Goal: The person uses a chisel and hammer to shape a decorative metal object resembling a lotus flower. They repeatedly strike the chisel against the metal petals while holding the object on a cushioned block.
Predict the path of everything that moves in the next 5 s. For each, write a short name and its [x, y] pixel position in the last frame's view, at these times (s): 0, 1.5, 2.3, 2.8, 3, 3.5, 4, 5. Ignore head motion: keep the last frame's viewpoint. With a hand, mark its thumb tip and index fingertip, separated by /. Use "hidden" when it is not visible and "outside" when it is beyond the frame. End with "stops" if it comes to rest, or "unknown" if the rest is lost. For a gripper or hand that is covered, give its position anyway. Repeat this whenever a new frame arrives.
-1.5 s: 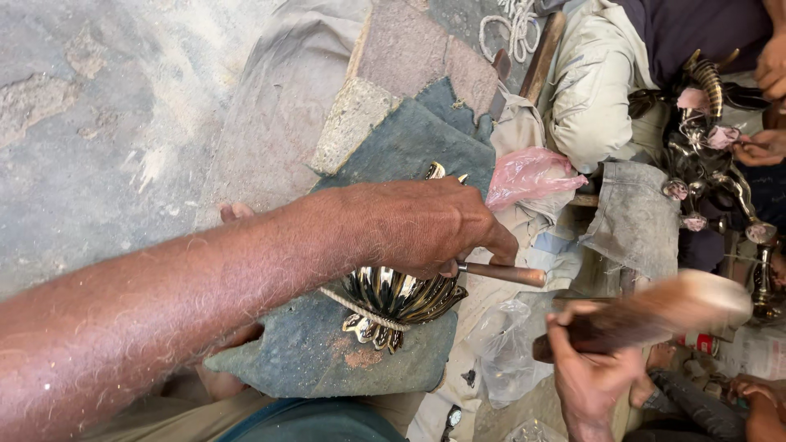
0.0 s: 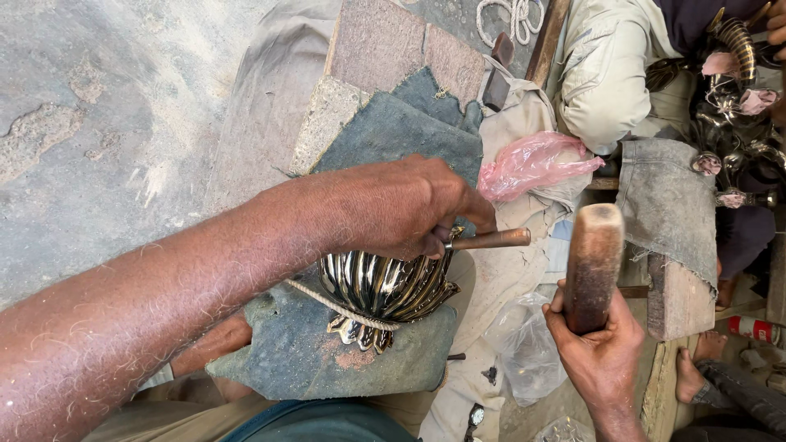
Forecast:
small wooden-handled chisel: [486, 241] [460, 214] [412, 187] [395, 185] [392, 184] [358, 182] [352, 211] [389, 187]
dark wooden mallet stick: [592, 273] [686, 215] [667, 94] [508, 126] [634, 65] [642, 116] [497, 97] [500, 122]
left hand: [440, 255]/[491, 228] [427, 242]/[464, 203] [412, 232]/[410, 191] [398, 230]/[391, 202] [393, 229]/[387, 203] [384, 227]/[374, 187] [386, 238]/[357, 230] [403, 235]/[390, 189]
right hand: [546, 308]/[564, 288] [601, 260]/[618, 224] [592, 162]/[616, 100] [594, 161]/[578, 124] [565, 83]/[580, 24] [594, 110]/[620, 48] [555, 180]/[545, 90] [587, 176]/[560, 107]

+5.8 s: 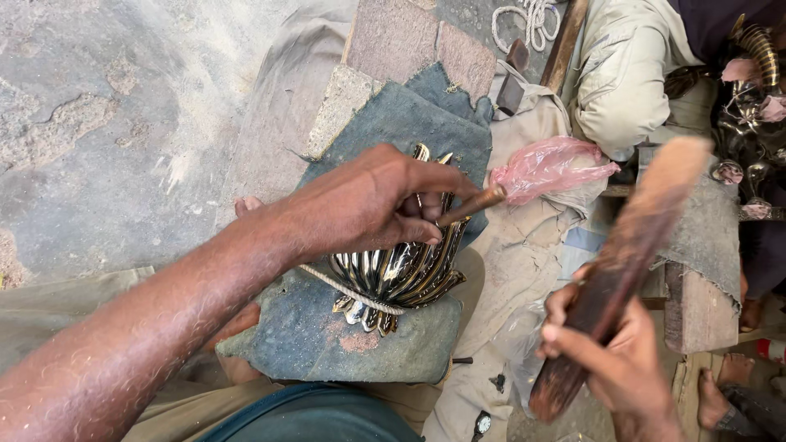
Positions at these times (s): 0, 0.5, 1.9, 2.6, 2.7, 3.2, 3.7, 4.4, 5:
small wooden-handled chisel: [467, 209] [473, 222] [423, 181] [475, 236] [481, 234] [492, 253] [478, 280] [483, 254] [470, 266]
dark wooden mallet stick: [618, 276] [595, 298] [684, 128] [691, 247] [668, 288] [606, 343] [610, 371] [657, 386] [583, 351]
left hand: [444, 242]/[476, 201] [441, 251]/[505, 198] [418, 225]/[422, 171] [438, 263]/[476, 227] [444, 265]/[492, 222] [448, 279]/[503, 238] [444, 277]/[490, 271] [445, 270]/[489, 245] [442, 273]/[466, 260]
right hand: [558, 328]/[573, 288] [544, 342]/[573, 306] [595, 174]/[620, 158] [608, 317]/[630, 271] [574, 359]/[602, 302] [548, 385]/[575, 347] [532, 373]/[560, 364] [562, 378]/[587, 374] [555, 378]/[584, 364]

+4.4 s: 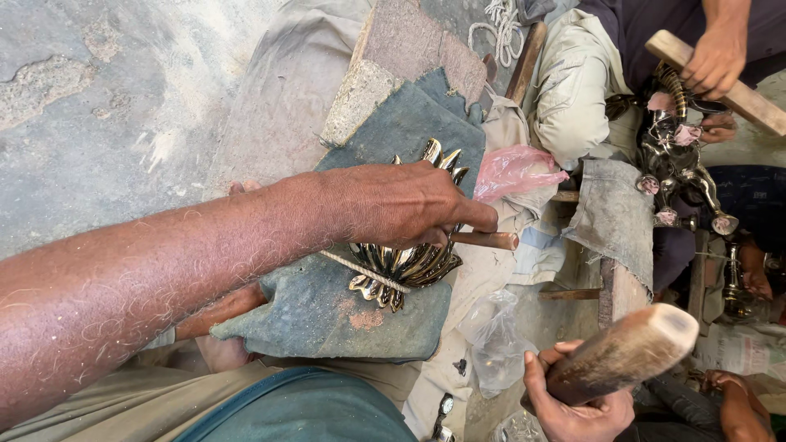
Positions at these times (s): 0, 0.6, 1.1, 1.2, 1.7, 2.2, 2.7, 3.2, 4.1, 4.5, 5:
small wooden-handled chisel: [480, 238] [470, 248] [454, 276] [494, 224] [433, 166] [436, 162] [416, 148] [436, 162] [468, 233] [468, 236] [464, 226]
dark wooden mallet stick: [614, 359] [552, 332] [518, 339] [605, 368] [591, 229] [512, 129] [645, 76] [517, 129] [545, 295] [629, 316] [640, 288]
left hand: [445, 253]/[486, 229] [444, 255]/[466, 243] [436, 256]/[444, 260] [471, 223]/[497, 231] [421, 208]/[425, 171] [428, 208]/[430, 163] [425, 194]/[411, 159] [434, 203]/[437, 150] [427, 249]/[476, 218] [435, 251]/[480, 225] [433, 243]/[472, 216]
right hand: [533, 358]/[556, 353] [528, 358]/[554, 344] [505, 342]/[526, 333] [511, 339]/[539, 332] [534, 286]/[562, 248] [571, 174]/[557, 115] [588, 97]/[617, 29] [561, 200]/[569, 144] [507, 337]/[532, 322] [542, 333]/[565, 320] [570, 315]/[576, 298]

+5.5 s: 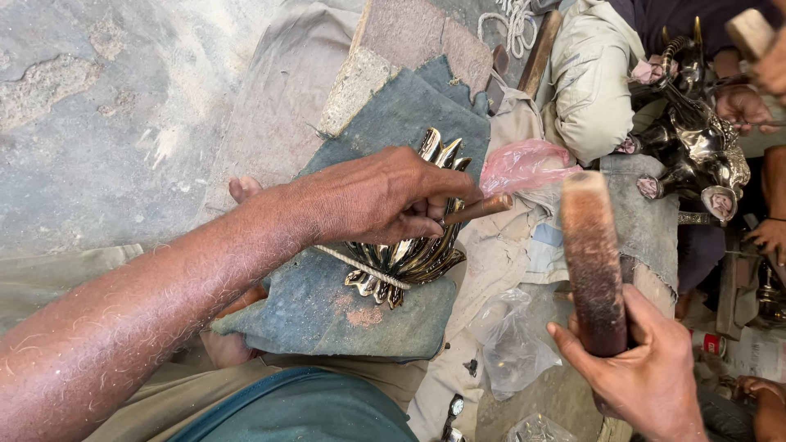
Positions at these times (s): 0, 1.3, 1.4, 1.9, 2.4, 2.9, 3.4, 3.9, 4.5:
small wooden-handled chisel: [474, 211] [401, 130] [426, 128] [475, 124] [490, 125] [485, 118] [477, 126] [486, 132] [475, 132]
dark wooden mallet stick: [597, 280] [567, 301] [552, 272] [563, 209] [589, 163] [563, 118] [573, 157] [524, 180] [569, 159]
left hand: [442, 238]/[481, 202] [402, 179]/[407, 152] [419, 175]/[422, 146] [452, 162]/[463, 131] [458, 154]/[486, 118] [456, 149]/[481, 108] [446, 154]/[466, 123] [449, 157]/[480, 122] [447, 162]/[470, 126]
right hand: [560, 337]/[580, 304] [432, 301]/[458, 291] [437, 296]/[458, 282] [492, 263]/[519, 231] [522, 219]/[547, 195] [539, 189]/[554, 164] [528, 212]/[539, 189] [524, 229]/[534, 207] [527, 215]/[538, 186]

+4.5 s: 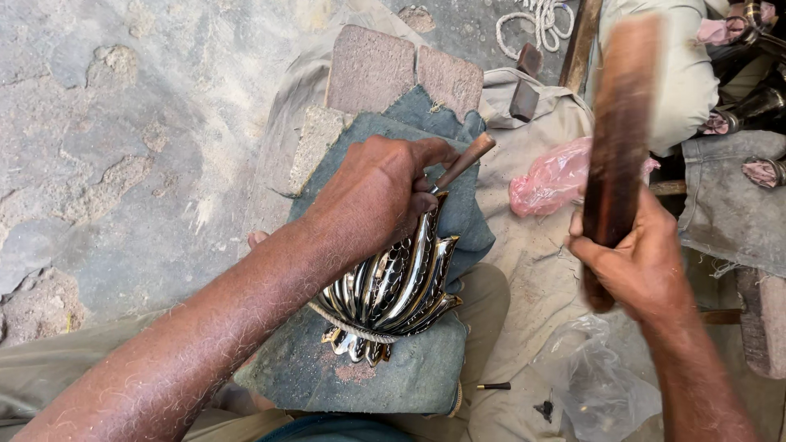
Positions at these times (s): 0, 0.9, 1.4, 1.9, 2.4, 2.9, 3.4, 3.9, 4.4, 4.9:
small wooden-handled chisel: [461, 165] [456, 164] [444, 161] [432, 162] [423, 166] [415, 172] [420, 177] [417, 176] [426, 175] [426, 184]
dark wooden mallet stick: [617, 160] [635, 133] [543, 135] [514, 128] [497, 114] [499, 87] [587, 97] [576, 98] [507, 139] [510, 140]
left hand: [435, 203]/[453, 160] [429, 208]/[446, 163] [423, 212]/[435, 156] [420, 215]/[425, 164] [419, 215]/[414, 166] [416, 218]/[411, 172] [417, 227]/[411, 179] [415, 226]/[408, 180] [415, 228]/[416, 183] [418, 235]/[417, 182]
right hand: [572, 236]/[580, 199] [575, 216]/[583, 176] [579, 203]/[578, 164] [583, 191]/[560, 145] [568, 173]/[549, 125] [582, 173]/[561, 129] [575, 164]/[560, 115] [572, 177]/[568, 133] [587, 194]/[567, 143] [568, 208]/[550, 159]

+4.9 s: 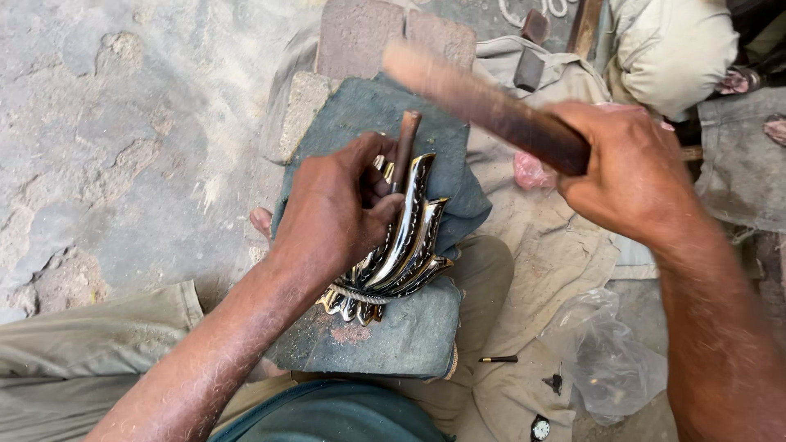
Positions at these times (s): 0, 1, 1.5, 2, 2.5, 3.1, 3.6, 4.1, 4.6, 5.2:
small wooden-handled chisel: [403, 153] [424, 178] [434, 194] [434, 204] [437, 217] [429, 225] [421, 235] [265, 252] [281, 258] [419, 62]
dark wooden mallet stick: [489, 108] [574, 126] [546, 189] [534, 202] [585, 209] [553, 226] [545, 235] [516, 330] [518, 319] [525, 326]
left hand: [398, 204]/[395, 153] [396, 218]/[409, 181] [407, 226]/[422, 196] [404, 233]/[427, 201] [398, 240]/[428, 205] [397, 251]/[415, 219] [380, 245]/[408, 237] [284, 284]/[270, 247] [301, 290]/[289, 256] [410, 114]/[420, 47]
right hand: [550, 174]/[529, 125] [536, 217]/[538, 169] [537, 257]/[547, 233] [534, 271]/[537, 246] [536, 271]/[550, 249] [540, 270]/[556, 249] [549, 278]/[560, 259] [491, 345]/[498, 327] [494, 325]/[495, 313] [504, 333]/[507, 316]

